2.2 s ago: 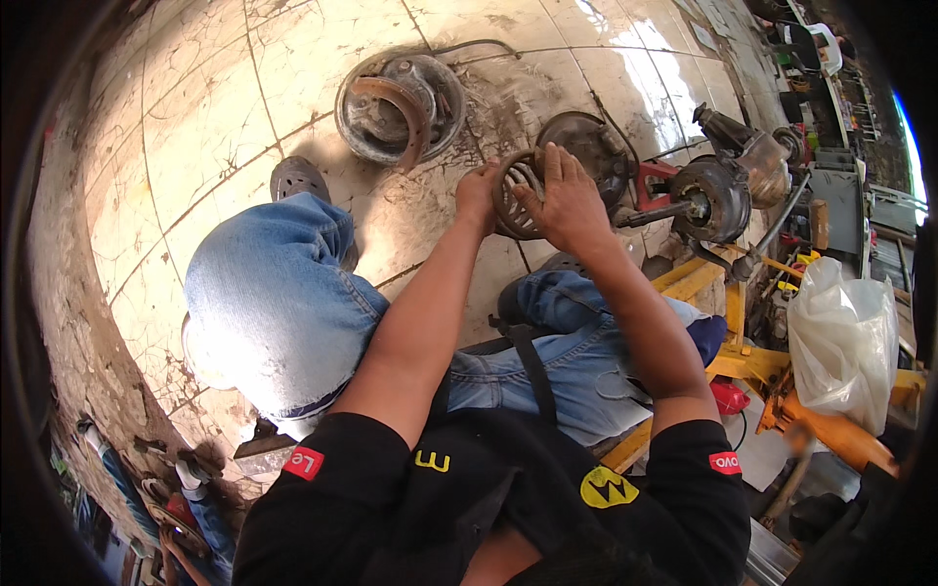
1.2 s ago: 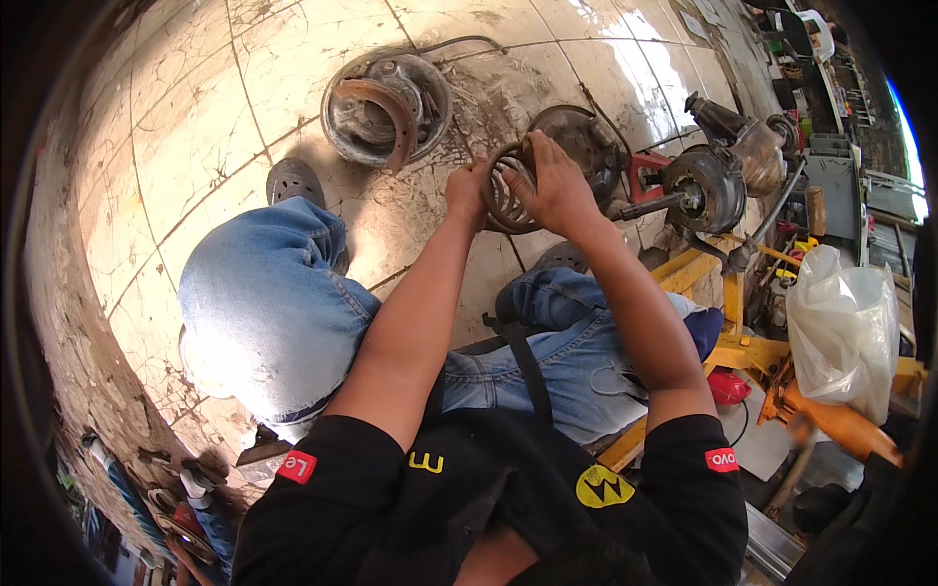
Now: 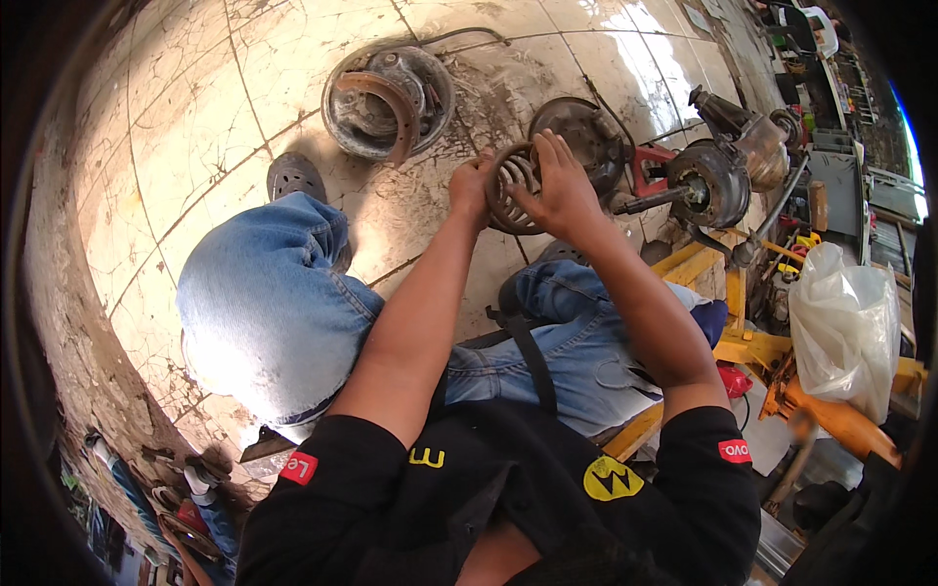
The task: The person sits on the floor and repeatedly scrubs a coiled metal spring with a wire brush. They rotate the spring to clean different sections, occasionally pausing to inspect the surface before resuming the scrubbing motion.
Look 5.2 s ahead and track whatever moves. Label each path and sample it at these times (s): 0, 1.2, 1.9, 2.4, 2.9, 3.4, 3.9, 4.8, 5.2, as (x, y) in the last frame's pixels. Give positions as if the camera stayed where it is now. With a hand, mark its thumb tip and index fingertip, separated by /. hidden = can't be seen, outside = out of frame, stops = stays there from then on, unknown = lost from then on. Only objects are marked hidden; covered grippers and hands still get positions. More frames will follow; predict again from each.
rusty metal coil spring: (519, 188) (514, 183) (514, 175) (499, 174) (499, 171) (500, 167) (501, 164) (484, 147) (489, 147)
brown sandpaper disc: (536, 155) (529, 161) (568, 188) (559, 193) (556, 189) (558, 185) (550, 175) (507, 182) (548, 152)
left hand: (486, 147)/(500, 172) (481, 147)/(499, 164) (472, 147)/(489, 156) (459, 158)/(467, 170) (457, 156)/(467, 166) (459, 155)/(466, 167) (462, 164)/(475, 177) (442, 138)/(448, 146) (456, 151)/(464, 166)
right hand: (513, 186)/(539, 132) (519, 174)/(537, 135) (578, 141)/(552, 157) (565, 148)/(541, 162) (567, 144)/(539, 153) (565, 147)/(536, 157) (563, 143)/(536, 151) (521, 156)/(497, 164) (536, 149)/(512, 151)

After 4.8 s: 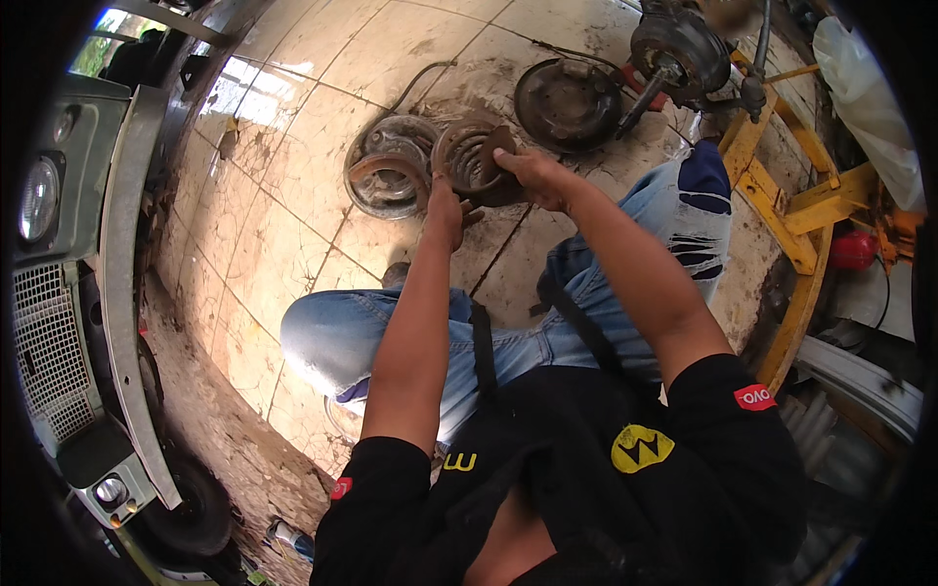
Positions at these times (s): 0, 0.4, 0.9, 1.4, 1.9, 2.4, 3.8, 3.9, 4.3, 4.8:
rusty metal coil spring: (475, 158) (473, 157) (472, 160) (445, 176) (433, 178) (435, 187) (513, 148) (515, 146) (507, 150) (503, 150)
brown sandpaper disc: (506, 173) (514, 130) (512, 136) (489, 170) (525, 155) (510, 161) (529, 91) (543, 96) (519, 127) (509, 120)
left hand: (434, 173)/(451, 174) (448, 177)/(467, 182) (446, 182)/(462, 193) (419, 197)/(427, 189) (373, 180)/(378, 186) (376, 178)/(383, 182) (469, 154)/(478, 155) (471, 152)/(479, 156) (464, 154)/(487, 157) (463, 155)/(497, 157)
right hand: (497, 148)/(492, 164) (496, 136)/(490, 148) (498, 135)/(489, 144) (477, 191)/(478, 184) (513, 170)/(524, 168) (496, 166)/(501, 176) (533, 118)/(538, 87) (549, 119)/(555, 82) (519, 139)/(529, 110) (515, 133)/(510, 100)

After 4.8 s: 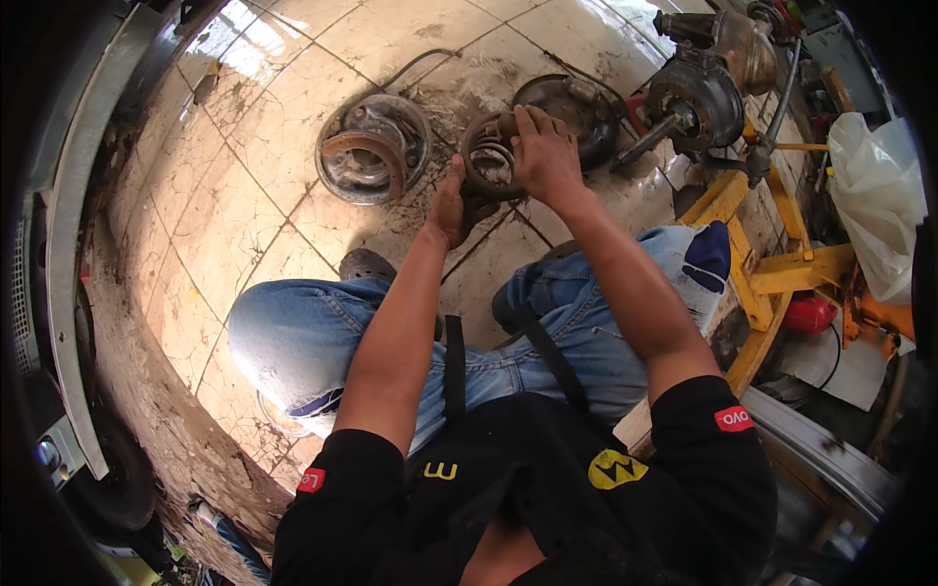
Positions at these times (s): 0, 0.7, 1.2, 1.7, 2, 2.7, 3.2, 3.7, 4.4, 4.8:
brown sandpaper disc: (513, 127) (514, 139) (527, 142) (523, 155) (538, 158) (510, 197) (500, 197) (500, 178) (505, 171) (524, 160)
left hand: (454, 153)/(487, 162) (470, 161)/(497, 170) (454, 150)/(487, 161) (444, 141)/(479, 139) (448, 139)/(480, 140) (451, 142)/(487, 138) (449, 133)/(482, 137) (450, 132)/(478, 143) stops
right hand: (516, 142)/(520, 107) (499, 151)/(512, 115) (513, 150)/(533, 118) (508, 185)/(524, 136) (564, 162)/(566, 126) (545, 212)/(504, 177) (533, 217)/(487, 190) (539, 200)/(495, 166) (542, 200)/(503, 162) (557, 194)/(523, 149)

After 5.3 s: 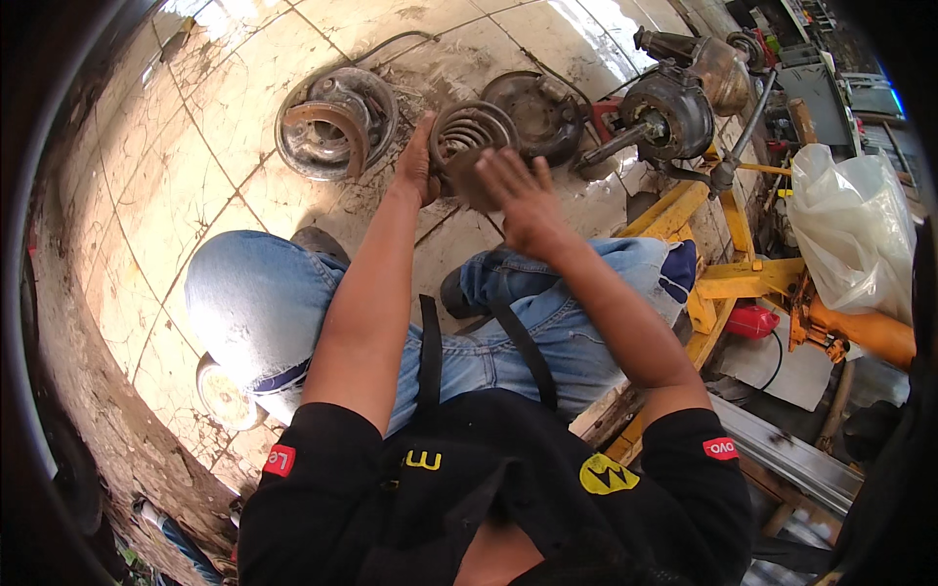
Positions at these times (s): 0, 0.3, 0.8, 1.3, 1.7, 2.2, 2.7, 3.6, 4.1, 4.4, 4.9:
rusty metal coil spring: (471, 144) (473, 147) (470, 147) (474, 139) (468, 136) (471, 135) (462, 131) (450, 129) (453, 135) stops
brown sandpaper disc: (478, 179) (493, 159) (495, 159) (495, 154) (455, 185) (465, 182) (461, 167) (493, 134) (486, 137) (478, 147) (483, 146)
left hand: (427, 108)/(462, 121) (434, 112)/(466, 124) (426, 129)/(444, 139) (429, 145)/(452, 143) (423, 141)/(447, 139) (419, 123)/(433, 133) (412, 134)/(423, 138) (422, 159)/(442, 159) (408, 141)/(411, 144) (420, 137)/(433, 142) (437, 162)/(452, 163)
right hand: (510, 212)/(483, 164) (508, 206)/(499, 153) (509, 198)/(505, 145) (507, 196)/(496, 145) (495, 210)/(477, 157) (492, 211)/(486, 159) (493, 203)/(486, 149) (497, 185)/(495, 132) (491, 188)/(484, 139) (488, 191)/(478, 143) (486, 190)/(489, 139)

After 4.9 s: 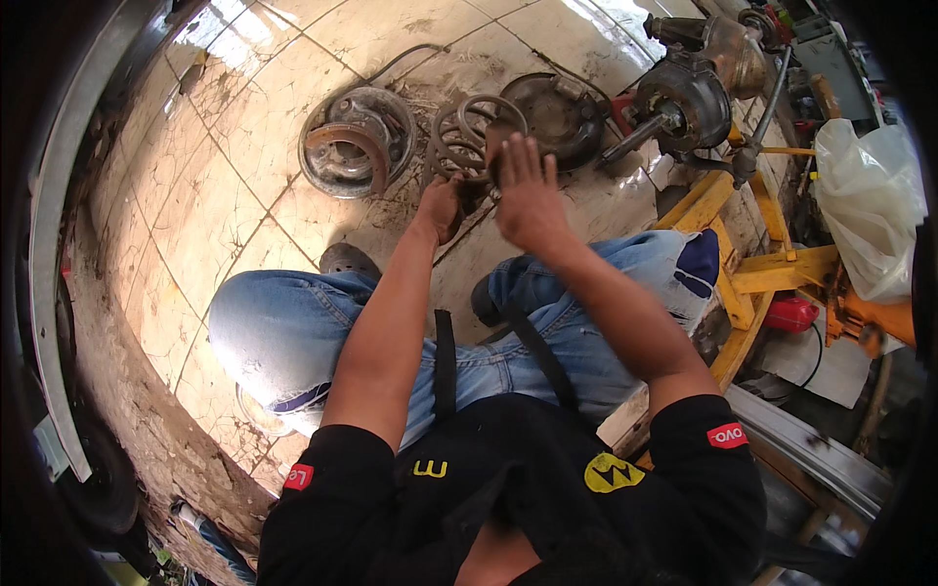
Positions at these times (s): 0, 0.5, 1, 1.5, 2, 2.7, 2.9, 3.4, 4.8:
rusty metal coil spring: (475, 144) (474, 146) (474, 149) (477, 153) (494, 145) (499, 144) (495, 141) (508, 150) (518, 149)
brown sandpaper disc: (500, 152) (504, 158) (502, 163) (491, 176) (511, 166) (515, 166) (533, 145) (528, 171) (523, 179)
left hand: (459, 170)/(474, 171) (473, 186)/(485, 186) (459, 181)/(469, 183) (450, 175)/(446, 145) (454, 163)/(444, 134) (458, 161)/(448, 132) (457, 162)/(450, 128) (470, 153)/(467, 135) (474, 154)/(471, 129)
right hand: (507, 196)/(505, 145) (516, 195)/(511, 146) (519, 198)/(504, 150) (518, 199)/(496, 161) (527, 198)/(510, 159) (529, 176)/(503, 150) (546, 157)/(520, 136) (545, 185)/(520, 161) (512, 200)/(510, 166)

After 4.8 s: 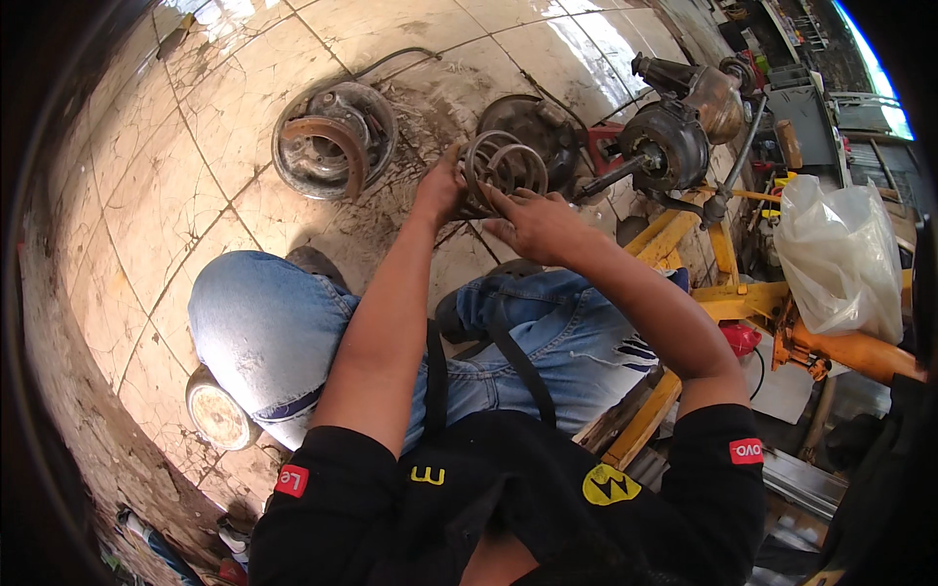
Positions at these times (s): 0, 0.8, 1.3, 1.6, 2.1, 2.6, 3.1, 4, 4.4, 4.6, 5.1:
rusty metal coil spring: (501, 171) (507, 173) (502, 172) (509, 177) (514, 179) (505, 173) (512, 178) (514, 178) (490, 171) (480, 172) (464, 177)
brown sandpaper disc: (510, 204) (501, 196) (531, 164) (507, 195) (533, 210) (530, 203) (530, 211) (519, 215) (557, 184) (532, 193) hidden
left hand: (458, 170)/(457, 144) (465, 164)/(462, 148) (461, 156)/(468, 160) (467, 162)/(466, 158) (470, 160)/(470, 160) (467, 160)/(466, 163) (473, 159)/(473, 170) (470, 159)/(472, 157) (446, 160)/(441, 149) (436, 168)/(430, 158) (439, 173)/(436, 165)
right hand: (498, 224)/(497, 189) (496, 211)/(501, 196) (548, 198)/(527, 182) (507, 218)/(497, 205) (538, 225)/(517, 203) (544, 216)/(528, 191) (551, 227)/(530, 194) (526, 242)/(519, 198) (553, 214)/(560, 191) (519, 200)/(526, 184) (463, 154)/(466, 126)

